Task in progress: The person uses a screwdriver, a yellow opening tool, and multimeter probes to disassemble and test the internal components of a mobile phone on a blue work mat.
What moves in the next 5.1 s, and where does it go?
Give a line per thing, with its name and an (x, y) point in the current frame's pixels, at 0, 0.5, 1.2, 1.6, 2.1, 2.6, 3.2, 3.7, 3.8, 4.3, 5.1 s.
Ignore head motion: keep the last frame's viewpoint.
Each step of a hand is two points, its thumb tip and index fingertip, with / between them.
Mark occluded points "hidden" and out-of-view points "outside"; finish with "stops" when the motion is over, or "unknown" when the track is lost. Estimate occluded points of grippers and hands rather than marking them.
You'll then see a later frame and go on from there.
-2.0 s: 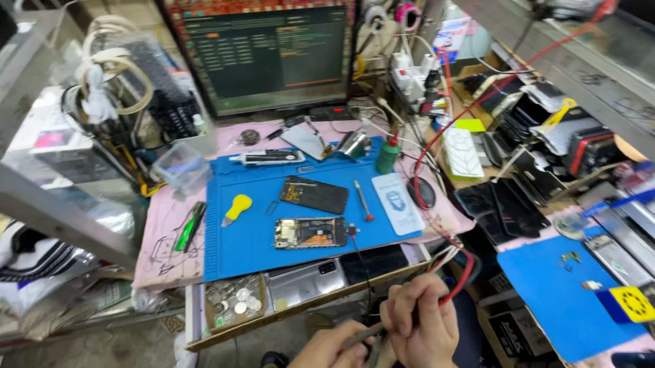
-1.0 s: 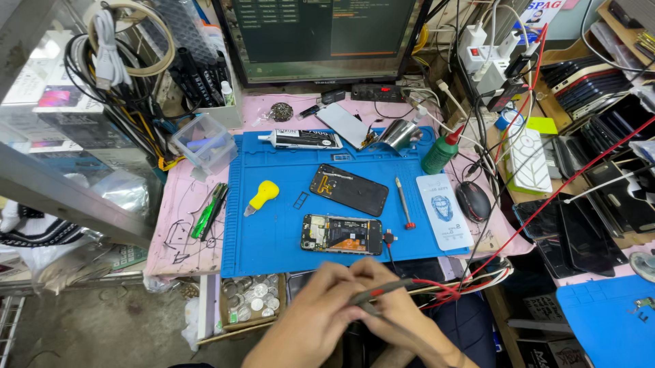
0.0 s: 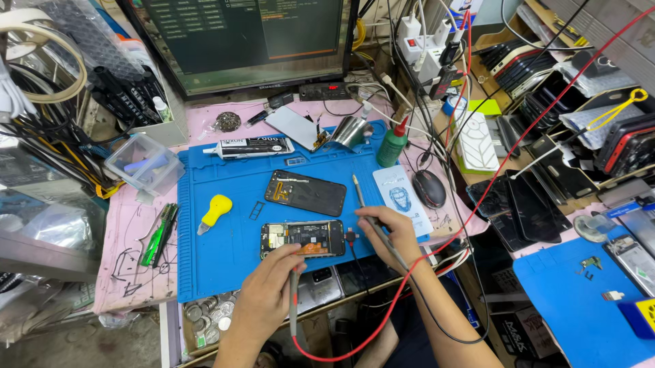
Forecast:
precision screwdriver with red cap: (358, 191) (358, 191) (358, 191) (362, 198) (372, 201) (356, 203) (349, 204) (344, 202) (343, 203) (340, 210) (335, 208)
multimeter probe with red lead: (294, 296) (368, 322) hidden hidden hidden hidden hidden hidden hidden hidden hidden
multimeter probe with black lead: (385, 239) (384, 332) hidden hidden hidden hidden hidden hidden hidden hidden hidden
left hand: (301, 269)/(298, 256) (349, 323)/(351, 309) outside/(388, 365) (244, 242)/(239, 227) (281, 261)/(266, 217) (281, 263)/(267, 219) stops
right hand: (361, 223)/(358, 212) (361, 337)/(352, 319) (367, 219)/(380, 199) (368, 213)/(379, 214) (370, 199)/(370, 195) (356, 203)/(353, 200) (347, 208)/(345, 206) (335, 213)/(336, 199) (327, 222)/(342, 206) (333, 222)/(337, 204) (336, 211)/(334, 202)

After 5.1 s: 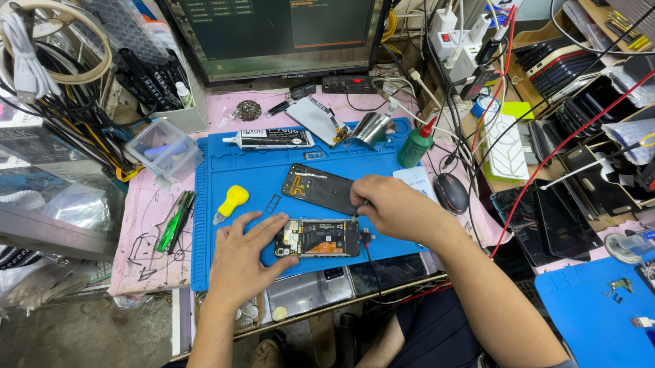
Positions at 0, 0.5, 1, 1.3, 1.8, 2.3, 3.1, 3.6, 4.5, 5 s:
precision screwdriver with red cap: (359, 209) (358, 207) hidden hidden hidden (355, 214) (367, 243) hidden hidden (375, 232)
right hand: (361, 212)/(360, 203) (360, 212)/(356, 203) (353, 217)/(351, 211) (347, 215)/(354, 210) (345, 216)/(337, 202) (359, 222)/(351, 210) (372, 248)/(369, 242) (344, 254)/(339, 243) (365, 261)/(351, 245) (376, 240)/(372, 235)

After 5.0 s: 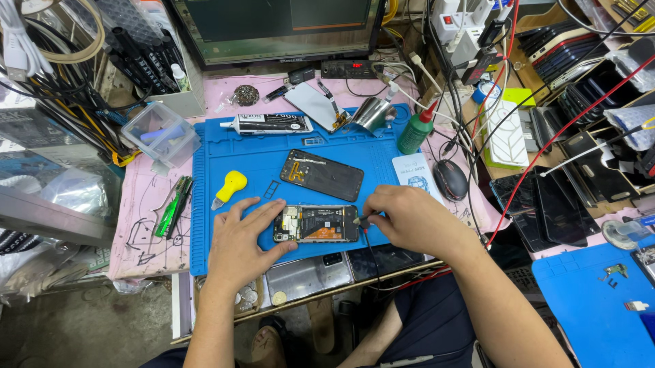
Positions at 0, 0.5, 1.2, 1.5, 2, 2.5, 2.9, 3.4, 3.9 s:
precision screwdriver with red cap: (372, 216) (376, 241) (373, 214) (381, 191) (386, 215) (383, 216) (382, 213) hidden hidden
right hand: (373, 224)/(369, 218) (383, 249)/(383, 241) (375, 222)/(379, 218) (385, 197)/(389, 192) (390, 222)/(389, 215) (389, 220)/(387, 214) (389, 219)/(384, 213) (358, 214)/(362, 208) (371, 212)/(366, 210)

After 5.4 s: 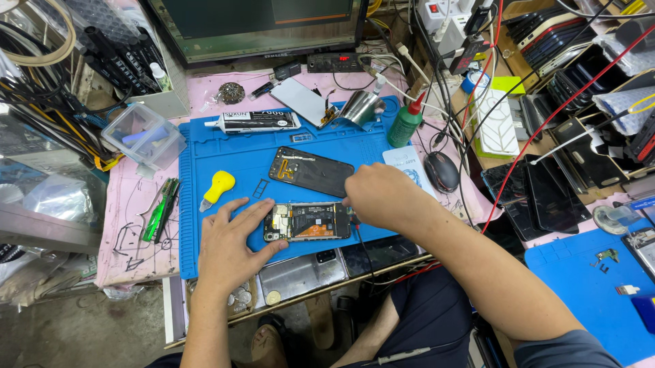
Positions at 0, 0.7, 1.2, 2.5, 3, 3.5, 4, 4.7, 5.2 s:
precision screwdriver with red cap: hidden hidden (353, 204) (402, 221) (383, 221) (377, 219) (373, 218) hidden hidden
right hand: (350, 213)/(367, 207) (352, 213)/(349, 200) (358, 210)/(359, 206) (406, 224)/(409, 219) (384, 224)/(388, 220) (376, 223)/(380, 218) (377, 224)/(374, 217) (357, 215)/(334, 211) (365, 219)/(334, 209)

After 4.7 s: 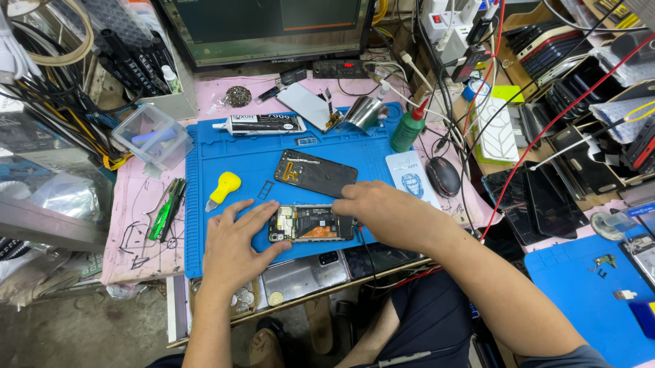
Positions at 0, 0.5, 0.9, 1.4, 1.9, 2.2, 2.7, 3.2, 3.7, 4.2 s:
precision screwdriver with red cap: hidden hidden hidden hidden (373, 196) (381, 212) (377, 235) (377, 233) (377, 227) (375, 241)
left hand: (289, 247)/(275, 205) (289, 247)/(275, 204) (288, 247)/(275, 204) (287, 246)/(275, 203) (286, 247)/(275, 202) (287, 245)/(274, 202) (288, 245)/(274, 203) (286, 247)/(272, 205) (266, 242)/(255, 203) (288, 243)/(276, 203)
right hand: (363, 218)/(341, 213) (371, 222)/(341, 211) (363, 226)/(349, 212) (347, 213)/(353, 203) (377, 203)/(373, 194) (383, 218)/(385, 211) (378, 238)/(386, 236) (376, 235)/(382, 234) (374, 234)/(380, 227) (374, 243)/(380, 240)

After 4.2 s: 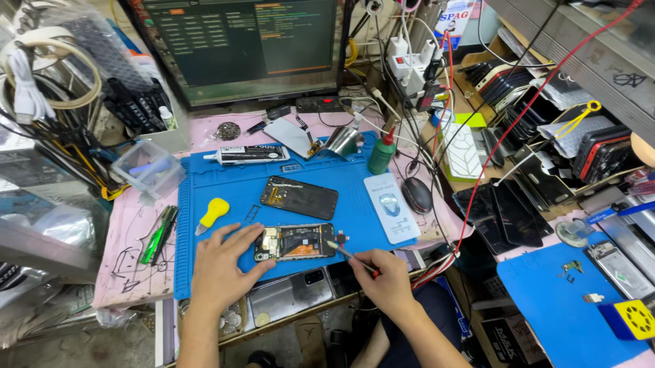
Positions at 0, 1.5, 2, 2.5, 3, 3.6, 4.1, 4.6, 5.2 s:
precision screwdriver with red cap: (354, 259) (343, 195) (336, 198) (325, 197) (321, 195) (319, 195) hidden hidden hidden
right hand: (353, 261)/(359, 258) (348, 205)/(351, 201) (345, 212)/(342, 202) (336, 243)/(326, 241) (339, 234)/(331, 232) (336, 239)/(334, 237) (331, 243)/(335, 242) (333, 248)/(334, 243) (337, 238)/(334, 236)

